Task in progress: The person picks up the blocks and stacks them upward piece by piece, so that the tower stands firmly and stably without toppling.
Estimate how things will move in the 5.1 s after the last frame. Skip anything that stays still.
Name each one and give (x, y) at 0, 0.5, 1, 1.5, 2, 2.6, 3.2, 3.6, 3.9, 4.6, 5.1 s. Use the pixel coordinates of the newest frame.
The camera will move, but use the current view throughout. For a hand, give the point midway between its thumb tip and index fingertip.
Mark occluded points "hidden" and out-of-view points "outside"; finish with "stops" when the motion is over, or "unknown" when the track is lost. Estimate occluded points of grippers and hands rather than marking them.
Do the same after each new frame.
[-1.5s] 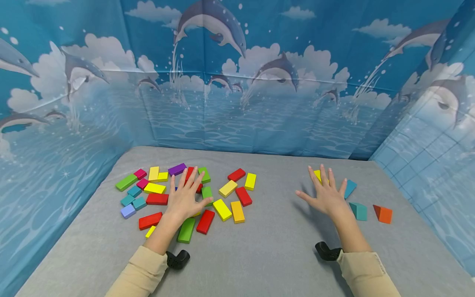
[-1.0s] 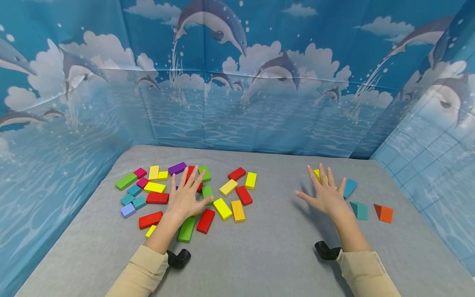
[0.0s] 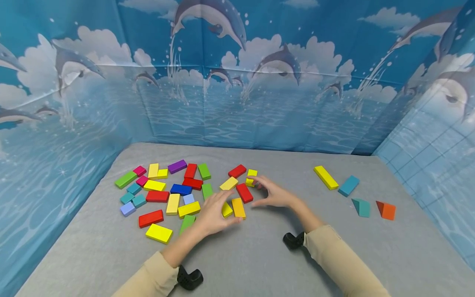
orange rectangular block: (238, 208) (238, 208) (238, 208) (241, 206) (266, 206) (298, 214) (305, 216) (305, 215) (302, 210) stops
red rectangular block: (244, 193) (244, 193) (244, 193) (256, 196) (292, 208) (314, 217) stops
left hand: (246, 205) (247, 209) (246, 209) (249, 206) (274, 207) (306, 216) (313, 219) (313, 219) (298, 208) (236, 183) (238, 185)
right hand: (258, 191) (252, 193) (252, 194) (263, 196) (299, 208) (321, 217) (323, 220) (323, 219) (322, 213) (267, 184) (260, 177)

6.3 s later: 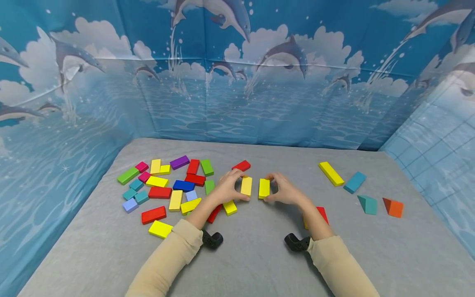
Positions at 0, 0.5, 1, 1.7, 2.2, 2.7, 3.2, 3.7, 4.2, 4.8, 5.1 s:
pale yellow rectangular block: (246, 186) (268, 206) (283, 213) (287, 215) stops
yellow rectangular block: (264, 188) (285, 207) (296, 214) stops
red rectangular block: (242, 166) (242, 166) (242, 166) (242, 166) (242, 166) (242, 166) (242, 166) (242, 166) (243, 166) (288, 186) (303, 194)
left hand: (257, 187) (279, 207) (293, 214) (298, 216) (299, 216) unknown
right hand: (272, 189) (293, 208) (303, 216) (313, 216) (326, 217) stops

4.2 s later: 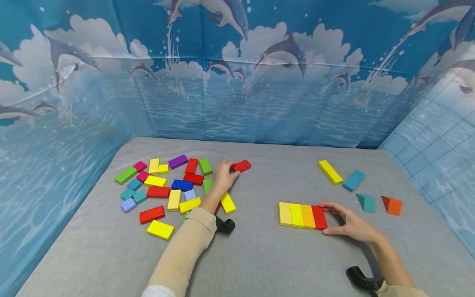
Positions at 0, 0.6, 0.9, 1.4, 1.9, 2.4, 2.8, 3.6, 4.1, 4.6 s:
red rectangular block: (241, 166) (287, 185) (301, 193) (309, 198) stops
yellow rectangular block: (228, 203) (228, 203) (228, 203) (228, 203) (228, 203) (228, 203) (228, 203) (227, 202) (238, 200) (270, 194)
left hand: (247, 167) (290, 185) (304, 191) (311, 194) (312, 197) (307, 194) (272, 189) (233, 201) (242, 200) (274, 195)

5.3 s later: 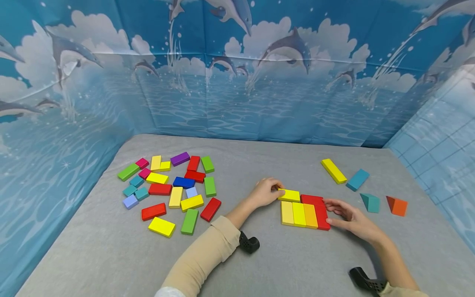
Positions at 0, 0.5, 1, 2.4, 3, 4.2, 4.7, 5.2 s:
red rectangular block: (211, 209) (211, 209) (211, 209) (211, 208) (218, 212) (312, 236) (319, 236) (321, 235)
left hand: (292, 191) (293, 192) (293, 193) (222, 211) (224, 213) (317, 236) (322, 237) (324, 236)

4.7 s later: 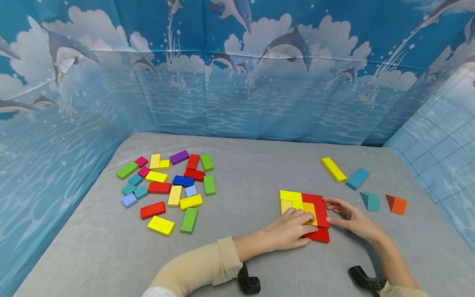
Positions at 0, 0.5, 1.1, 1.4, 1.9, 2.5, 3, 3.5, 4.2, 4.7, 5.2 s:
yellow rectangular block: (191, 202) (191, 202) (191, 202) (191, 202) (191, 202) (191, 202) (191, 201) (225, 200) (288, 230) (294, 230) (295, 230)
left hand: (321, 236) (324, 235) (325, 234) (324, 234) (262, 203) (199, 202) (195, 203) (229, 202) (292, 231) (295, 232) (298, 231)

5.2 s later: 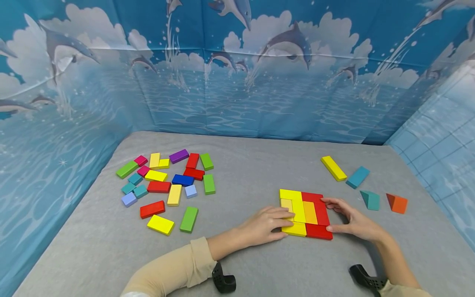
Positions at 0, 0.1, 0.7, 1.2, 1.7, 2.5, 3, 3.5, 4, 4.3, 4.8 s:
green rectangular block: (209, 184) (209, 184) (209, 184) (209, 184) (209, 185) (264, 194) (312, 213) (317, 213) stops
left hand: (298, 230) (298, 230) (292, 221) (232, 183) (219, 185) (274, 195) (323, 213) (329, 215) (329, 215) (322, 212) (259, 204)

